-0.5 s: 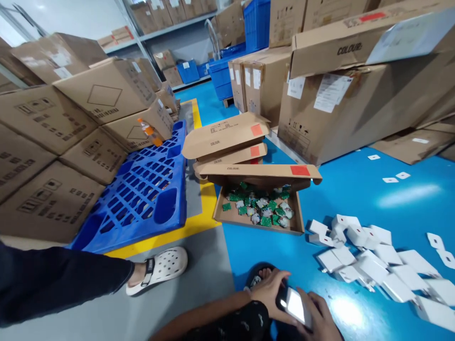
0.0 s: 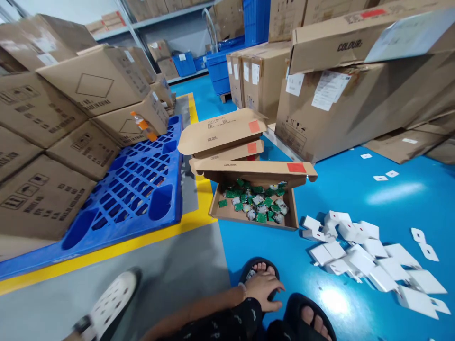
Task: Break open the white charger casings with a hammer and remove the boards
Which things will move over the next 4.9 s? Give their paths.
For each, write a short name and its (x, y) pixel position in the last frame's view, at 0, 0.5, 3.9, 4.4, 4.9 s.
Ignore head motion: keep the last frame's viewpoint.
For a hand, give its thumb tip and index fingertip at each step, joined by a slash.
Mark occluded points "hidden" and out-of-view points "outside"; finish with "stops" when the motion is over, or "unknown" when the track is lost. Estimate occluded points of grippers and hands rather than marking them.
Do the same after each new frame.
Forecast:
white charger casing: (332, 326) outside hidden outside outside
left hand: (281, 308)/(285, 293) (275, 291)/(282, 291) unknown

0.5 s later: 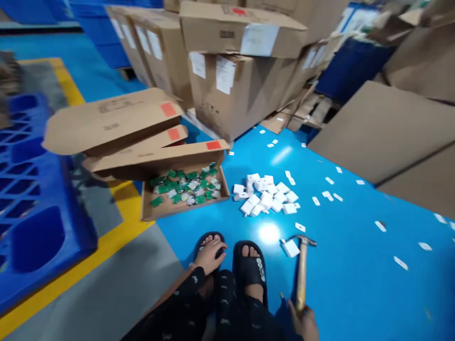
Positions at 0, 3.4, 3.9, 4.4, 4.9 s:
claw hammer with wooden handle: (302, 272) hidden hidden hidden (379, 326)
white charger casing: (290, 248) hidden (303, 259) stops

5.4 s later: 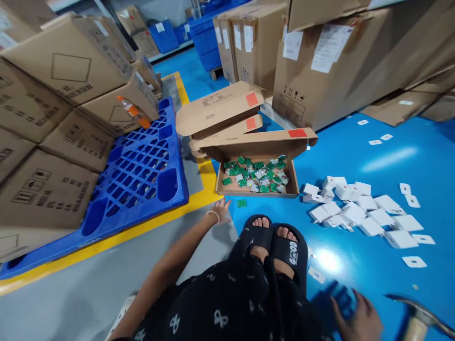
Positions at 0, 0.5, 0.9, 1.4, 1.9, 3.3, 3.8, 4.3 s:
claw hammer with wooden handle: (416, 325) (416, 325) (416, 325) (416, 325) (416, 325) hidden outside (379, 303)
white charger casing: (367, 274) (332, 253) (382, 330) hidden hidden hidden hidden hidden
small green circuit board: (241, 203) (243, 207) (245, 210) (248, 181) hidden hidden hidden hidden
left hand: (231, 217)/(231, 202) (241, 200)/(246, 195) (244, 220)/(248, 213) (253, 187)/(248, 171) (284, 228)/(295, 218) (277, 232)/(281, 227) (284, 249)/(288, 251) (284, 245)/(288, 248)
right hand: (332, 295)/(344, 280) (329, 256)/(337, 250) (374, 326)/(374, 314) unknown

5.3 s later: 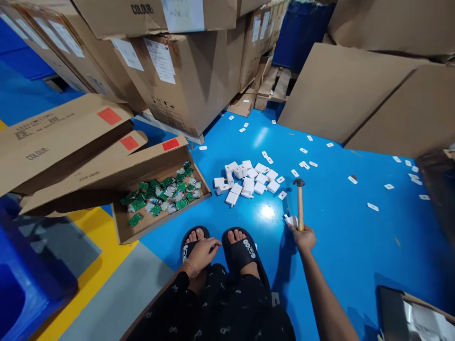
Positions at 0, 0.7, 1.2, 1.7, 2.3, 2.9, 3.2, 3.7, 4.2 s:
claw hammer with wooden handle: (300, 206) (413, 239) (357, 238) (284, 241) stops
white charger casing: (290, 222) (305, 216) (305, 216) (305, 216) (216, 231) (183, 250) (183, 257) (180, 262) (180, 268)
left hand: (217, 244)/(223, 247) (219, 245)/(223, 248) (219, 244)/(223, 247) (218, 246)/(224, 247) (223, 241)/(220, 224) (202, 249)/(203, 236) (202, 261)/(202, 243) (196, 270)/(196, 252) (198, 276)/(198, 257)
right hand: (290, 222)/(296, 225) (364, 250)/(348, 257) (345, 261)/(336, 275) (311, 256)/(311, 252) (234, 228)/(221, 222) (202, 238)/(198, 240) (201, 248)/(198, 255) (205, 253)/(196, 255) (203, 259)/(201, 264)

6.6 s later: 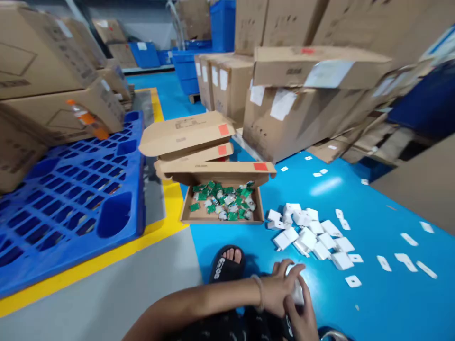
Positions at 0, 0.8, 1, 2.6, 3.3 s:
claw hammer with wooden handle: (331, 335) (331, 335) (331, 335) outside outside
white charger casing: (297, 293) hidden hidden outside outside

